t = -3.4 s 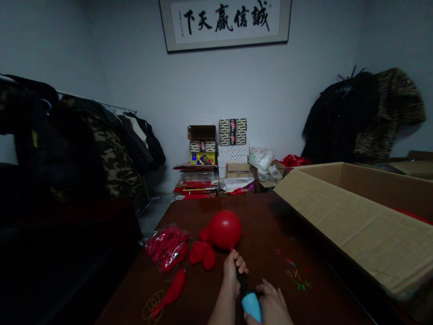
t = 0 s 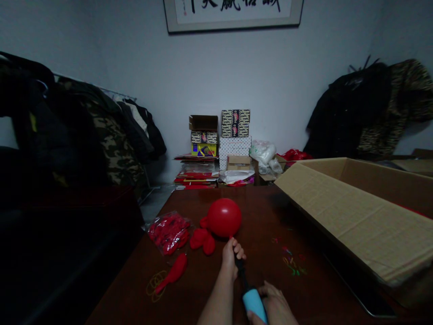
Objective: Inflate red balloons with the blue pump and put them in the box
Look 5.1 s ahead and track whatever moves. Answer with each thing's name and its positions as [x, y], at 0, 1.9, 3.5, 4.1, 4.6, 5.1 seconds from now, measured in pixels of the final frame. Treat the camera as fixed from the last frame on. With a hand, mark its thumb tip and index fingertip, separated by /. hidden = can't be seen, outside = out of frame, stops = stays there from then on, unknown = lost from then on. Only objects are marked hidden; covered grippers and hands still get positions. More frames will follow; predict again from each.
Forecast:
blue and black hand pump: [251, 298] [254, 291] [252, 303] [246, 289] [254, 304] [254, 308]
right hand: [252, 314]/[255, 306] [280, 321]/[270, 323] unknown

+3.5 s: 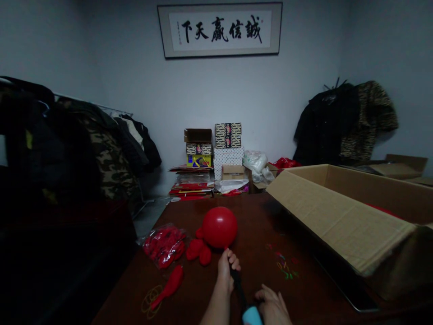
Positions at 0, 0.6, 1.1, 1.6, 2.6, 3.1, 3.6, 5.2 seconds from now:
blue and black hand pump: [248, 310] [242, 296] [250, 311] [250, 314] [247, 303] [244, 299] [241, 289] [249, 313]

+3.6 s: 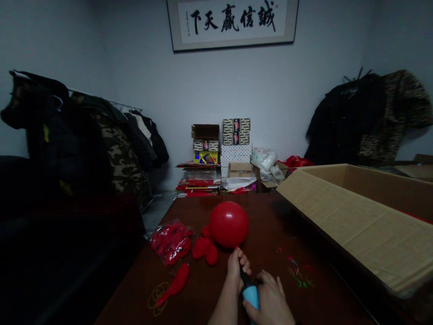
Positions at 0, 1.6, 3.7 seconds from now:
blue and black hand pump: [250, 294] [259, 321] [251, 301]

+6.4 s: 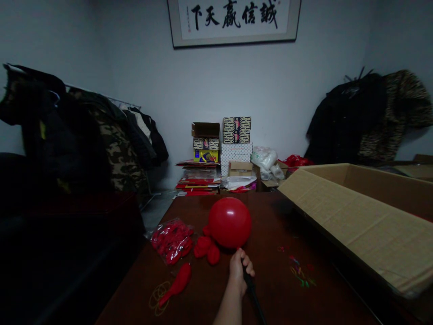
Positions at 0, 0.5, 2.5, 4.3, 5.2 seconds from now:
blue and black hand pump: [256, 302] [260, 308] [260, 317] [261, 320] [259, 314]

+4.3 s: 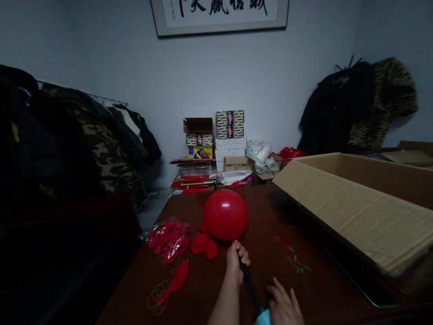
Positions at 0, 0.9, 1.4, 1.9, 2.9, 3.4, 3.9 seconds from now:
blue and black hand pump: [260, 310] [258, 304] [265, 319] outside [264, 321] [260, 308] [259, 309]

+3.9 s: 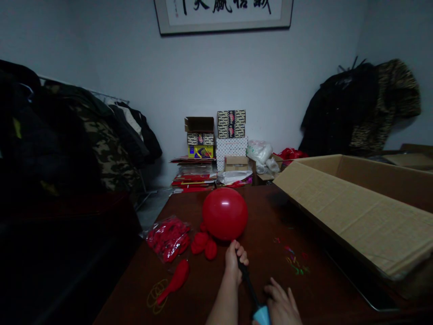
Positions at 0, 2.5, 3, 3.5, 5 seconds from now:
blue and black hand pump: [258, 310] [254, 302] [257, 304] [258, 306] [263, 318]
right hand: [260, 312]/[260, 299] [253, 304]/[258, 295] unknown

